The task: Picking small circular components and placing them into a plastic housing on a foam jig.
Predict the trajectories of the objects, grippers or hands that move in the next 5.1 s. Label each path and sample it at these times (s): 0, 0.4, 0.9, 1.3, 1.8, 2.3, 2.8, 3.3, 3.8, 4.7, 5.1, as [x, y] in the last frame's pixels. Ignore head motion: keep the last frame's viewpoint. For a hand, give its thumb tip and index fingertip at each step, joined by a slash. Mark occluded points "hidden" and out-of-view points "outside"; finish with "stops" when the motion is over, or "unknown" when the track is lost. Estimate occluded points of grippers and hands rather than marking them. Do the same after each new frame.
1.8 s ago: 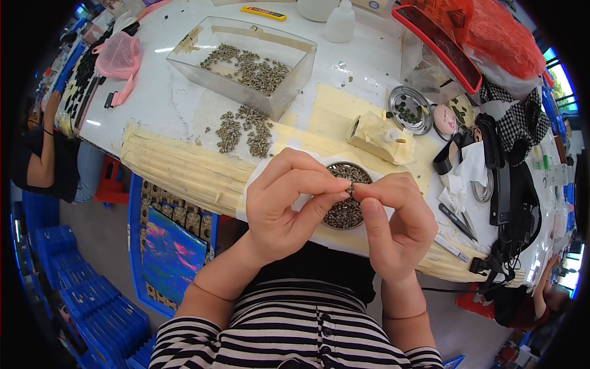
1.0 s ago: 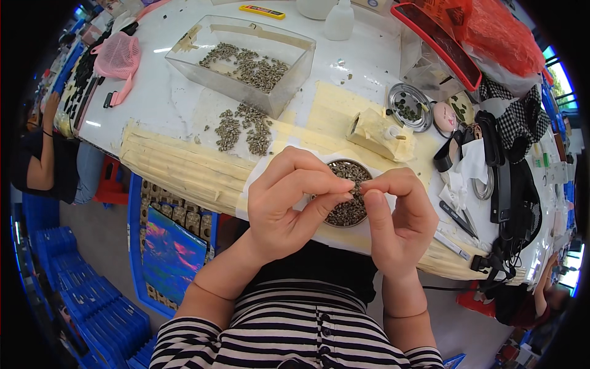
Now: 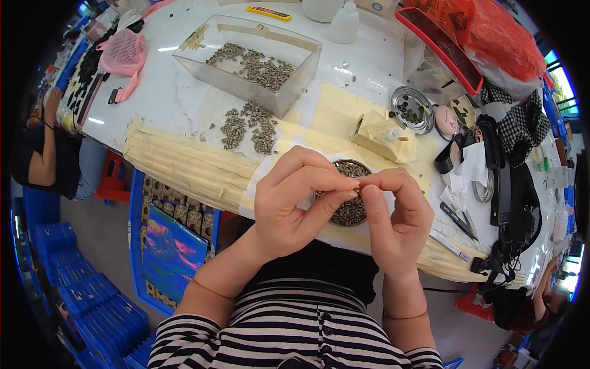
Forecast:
small metal component: [357, 189] [284, 149] [221, 119] hidden hidden hidden hidden hidden hidden hidden hidden
left hand: [349, 194]/[351, 183] [284, 155]/[286, 141] [213, 122]/[213, 113] [217, 123]/[218, 115] [337, 180]/[341, 172] [350, 200]/[353, 189] [346, 192]/[348, 189] [347, 200]/[348, 192] [347, 205]/[353, 194] [341, 197]/[345, 180] [344, 198]/[344, 180]
right hand: [364, 189]/[365, 185] [381, 191]/[381, 187] [378, 189]/[379, 187] [377, 190]/[380, 188] [351, 197]/[362, 189] [356, 196]/[369, 193] [352, 196]/[361, 184] [352, 202]/[361, 188] [357, 201]/[364, 187] [358, 199]/[365, 187] [354, 198]/[358, 180]

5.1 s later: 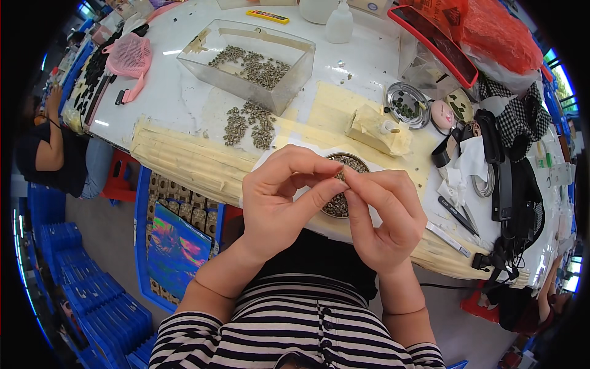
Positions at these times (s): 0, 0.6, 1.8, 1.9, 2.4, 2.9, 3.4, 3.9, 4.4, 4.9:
small metal component: [341, 175] [339, 186] [337, 184] [335, 182] [336, 193] [336, 218] [332, 219] [329, 214] [334, 187] [361, 153]
left hand: [336, 188]/[335, 170] [331, 199]/[331, 182] [322, 181]/[332, 179] [318, 179]/[330, 174] [319, 189]/[329, 191] [318, 209]/[320, 217] [316, 213]/[320, 221] [313, 208]/[328, 208] [321, 189]/[333, 184] [344, 147]/[358, 148]
right hand: [346, 189]/[347, 169] [342, 191]/[347, 178] [347, 193]/[354, 180] [344, 196]/[352, 180] [336, 198]/[347, 191] [336, 221]/[346, 218] [335, 226]/[341, 225] [337, 225]/[342, 222] [349, 196]/[352, 188] [374, 166]/[383, 156]

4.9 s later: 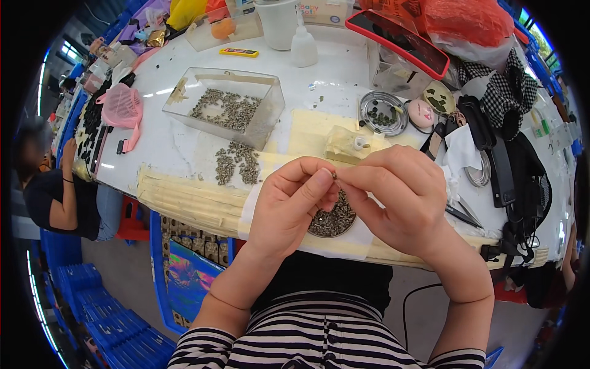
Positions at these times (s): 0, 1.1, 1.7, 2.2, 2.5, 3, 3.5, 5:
left hand: [318, 172]/[333, 169] [319, 170]/[335, 168] [317, 173]/[332, 168] [315, 172]/[331, 168] [320, 177]/[326, 166] [324, 189]/[322, 173] [321, 183]/[317, 172] [331, 177]/[327, 167]
right hand: [350, 184]/[353, 175] [349, 177]/[349, 167] [349, 178]/[348, 168] [348, 179]/[345, 167] [347, 180]/[354, 178] [345, 184]/[353, 179] [359, 171]/[363, 164] unknown

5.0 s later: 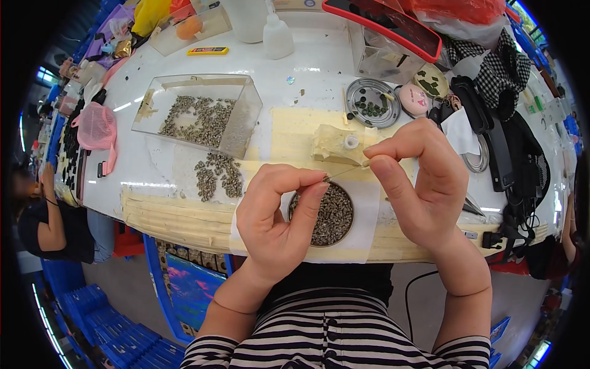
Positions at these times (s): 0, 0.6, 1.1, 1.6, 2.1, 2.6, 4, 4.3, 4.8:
small metal component: [326, 178] [325, 179] [324, 189] [323, 200] [321, 213] [323, 200] [315, 200] [312, 187] [310, 202]
thin needle tool: hidden [374, 143] [362, 142] hidden hidden hidden hidden hidden hidden
left hand: [320, 184]/[315, 174] [319, 186]/[314, 176] [326, 207]/[326, 204] [320, 201]/[314, 199] [320, 208]/[316, 205] [317, 199]/[314, 198] [315, 199]/[310, 194] [307, 189]/[302, 185] [311, 201]/[302, 195]

